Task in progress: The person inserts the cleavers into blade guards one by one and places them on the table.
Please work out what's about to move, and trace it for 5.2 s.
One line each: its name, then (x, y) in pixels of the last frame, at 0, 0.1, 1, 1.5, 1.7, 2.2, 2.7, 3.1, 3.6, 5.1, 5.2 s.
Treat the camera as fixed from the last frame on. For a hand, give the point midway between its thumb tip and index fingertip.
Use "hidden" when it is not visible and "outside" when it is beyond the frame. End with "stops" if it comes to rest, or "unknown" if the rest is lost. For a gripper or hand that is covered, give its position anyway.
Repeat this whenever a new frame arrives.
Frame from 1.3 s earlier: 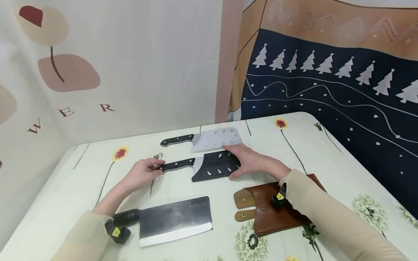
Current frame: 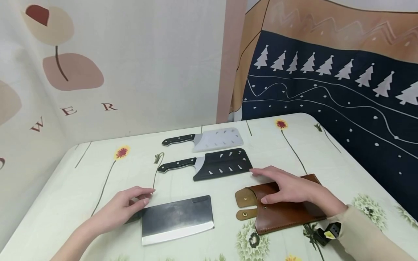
wide steel cleaver with round black handle: (168, 220) (168, 220) (168, 220) (168, 220) (168, 220) (168, 220) (168, 219) (168, 219) (168, 218) (178, 213) (179, 212)
brown leather sheath: (284, 207) (284, 207) (284, 207) (284, 207) (284, 207) (284, 207) (286, 205) (285, 202) (286, 200) (275, 196) (275, 195)
left hand: (146, 197) (146, 197) (143, 211) (142, 214) (142, 214) (139, 215) (133, 217) (134, 219) (134, 217) (142, 216) (144, 214)
right hand: (250, 185) (252, 186) (258, 200) (260, 202) (261, 204) (267, 206) (271, 209) (271, 205) (271, 203) (262, 197) (261, 196)

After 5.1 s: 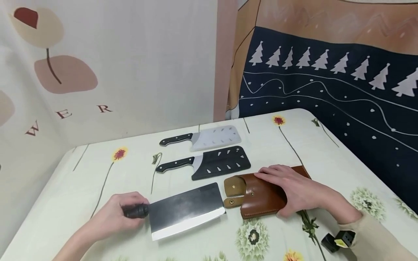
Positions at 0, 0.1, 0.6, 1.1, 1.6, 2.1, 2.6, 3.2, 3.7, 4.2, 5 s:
wide steel cleaver with round black handle: (176, 213) (177, 212) (179, 208) (180, 209) (178, 207) (179, 206) (180, 206) (183, 206) (179, 202) (184, 209) (200, 207)
brown leather sheath: (272, 192) (272, 191) (269, 188) (268, 194) (265, 196) (264, 195) (264, 193) (262, 193) (261, 194) (259, 194) (249, 196)
left hand: (140, 217) (142, 215) (145, 211) (146, 210) (143, 211) (143, 208) (145, 208) (147, 208) (144, 205) (149, 210) (170, 206)
right hand: (260, 194) (259, 193) (257, 190) (255, 195) (253, 198) (251, 197) (251, 196) (249, 194) (249, 195) (246, 196) (235, 199)

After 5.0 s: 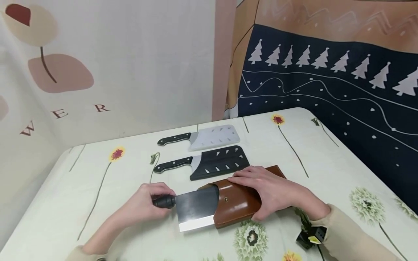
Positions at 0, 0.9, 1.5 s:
wide steel cleaver with round black handle: (198, 207) (198, 202) (196, 199)
brown leather sheath: (248, 196) (233, 202) (231, 203)
left hand: (168, 207) (181, 202) (184, 201)
right hand: (234, 199) (219, 206) (215, 206)

